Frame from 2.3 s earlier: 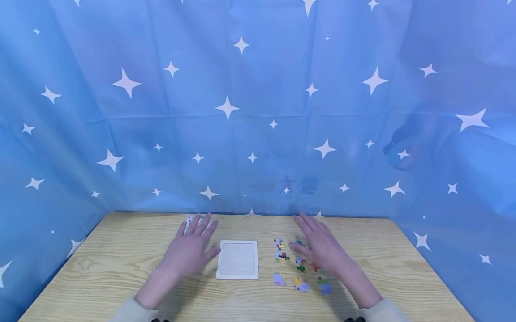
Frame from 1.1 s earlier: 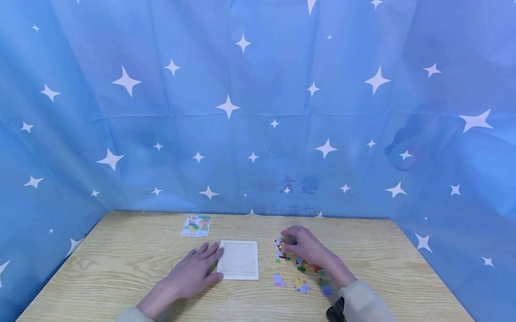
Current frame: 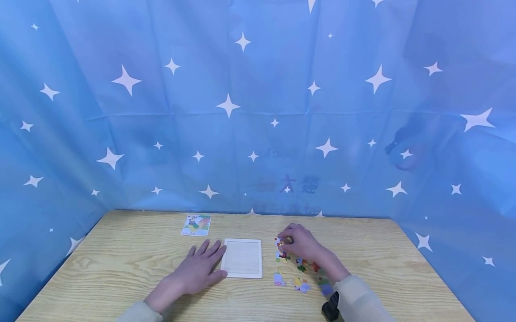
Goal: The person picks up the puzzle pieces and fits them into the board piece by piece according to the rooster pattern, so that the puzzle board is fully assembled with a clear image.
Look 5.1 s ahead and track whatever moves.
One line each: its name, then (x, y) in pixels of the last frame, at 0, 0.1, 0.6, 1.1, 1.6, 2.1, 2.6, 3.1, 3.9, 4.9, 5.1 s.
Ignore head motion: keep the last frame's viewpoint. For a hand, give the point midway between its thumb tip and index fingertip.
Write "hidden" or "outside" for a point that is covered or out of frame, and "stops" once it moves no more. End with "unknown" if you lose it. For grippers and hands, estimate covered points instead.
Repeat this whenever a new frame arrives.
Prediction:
puzzle piece with rooster head: (280, 243) (280, 243) (279, 241) (265, 238) (240, 245) (234, 244) stops
right hand: (284, 244) (284, 244) (286, 240) (271, 237) (248, 242) (241, 242) (240, 241) (241, 245) (239, 246) (288, 234) (297, 236)

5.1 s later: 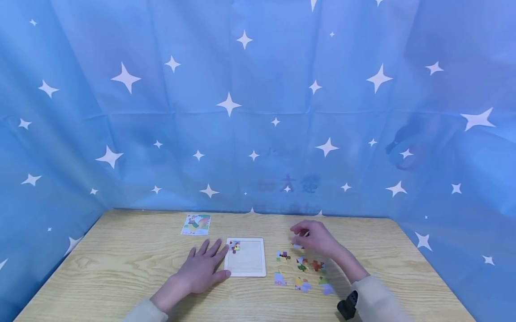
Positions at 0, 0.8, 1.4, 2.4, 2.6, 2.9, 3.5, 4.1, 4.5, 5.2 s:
light blue puzzle piece: (298, 246) (297, 244) (295, 241) (246, 244) stops
right hand: (297, 236) (305, 245) (302, 241) (254, 244) (252, 244) (251, 244) (251, 245) (250, 245) stops

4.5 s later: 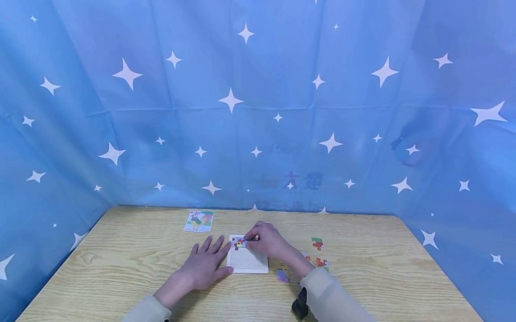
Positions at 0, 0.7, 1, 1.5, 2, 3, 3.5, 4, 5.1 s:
green and red puzzle piece: (318, 242) (318, 242) (318, 242) (318, 242) (318, 242) (318, 241) (311, 240) (295, 240) (266, 238)
right hand: (251, 243) (249, 244) (249, 244) (263, 239) (317, 237) (324, 243) (317, 241) (303, 240) (271, 237)

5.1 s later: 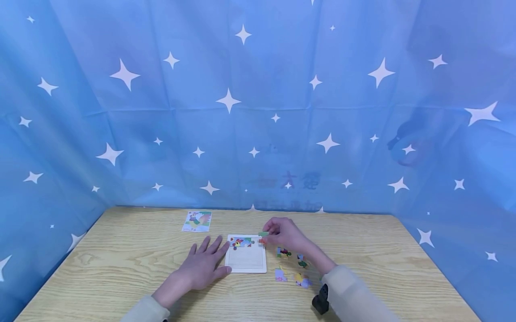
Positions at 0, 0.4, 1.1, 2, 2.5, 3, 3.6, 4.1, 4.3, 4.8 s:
green and red puzzle piece: (264, 238) (261, 240) (256, 241) stops
right hand: (269, 236) (266, 239) (262, 241) (262, 242) (261, 242) (260, 242) (261, 242) (261, 243) (261, 243) (264, 239)

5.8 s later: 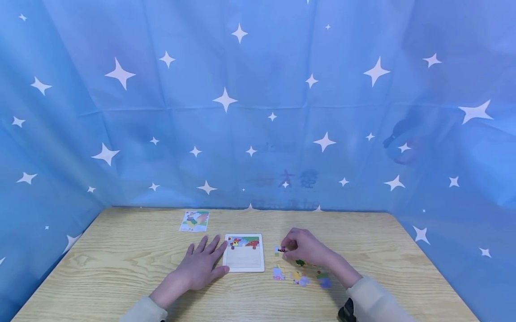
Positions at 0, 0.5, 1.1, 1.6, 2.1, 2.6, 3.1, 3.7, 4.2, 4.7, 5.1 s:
puzzle piece with dark patch: (281, 251) (280, 251) (272, 248) (255, 247) (237, 251) (235, 252) stops
right hand: (288, 253) (289, 253) (282, 248) (264, 247) (246, 250) (243, 252) stops

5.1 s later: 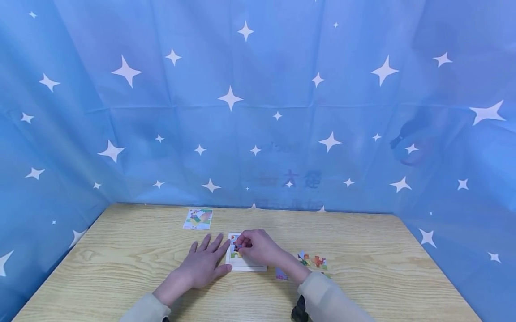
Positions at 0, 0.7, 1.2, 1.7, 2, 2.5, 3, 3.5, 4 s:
right hand: (244, 250) (244, 249) (244, 250) (243, 250) (242, 255) (241, 252) (241, 252) (254, 244) (292, 249)

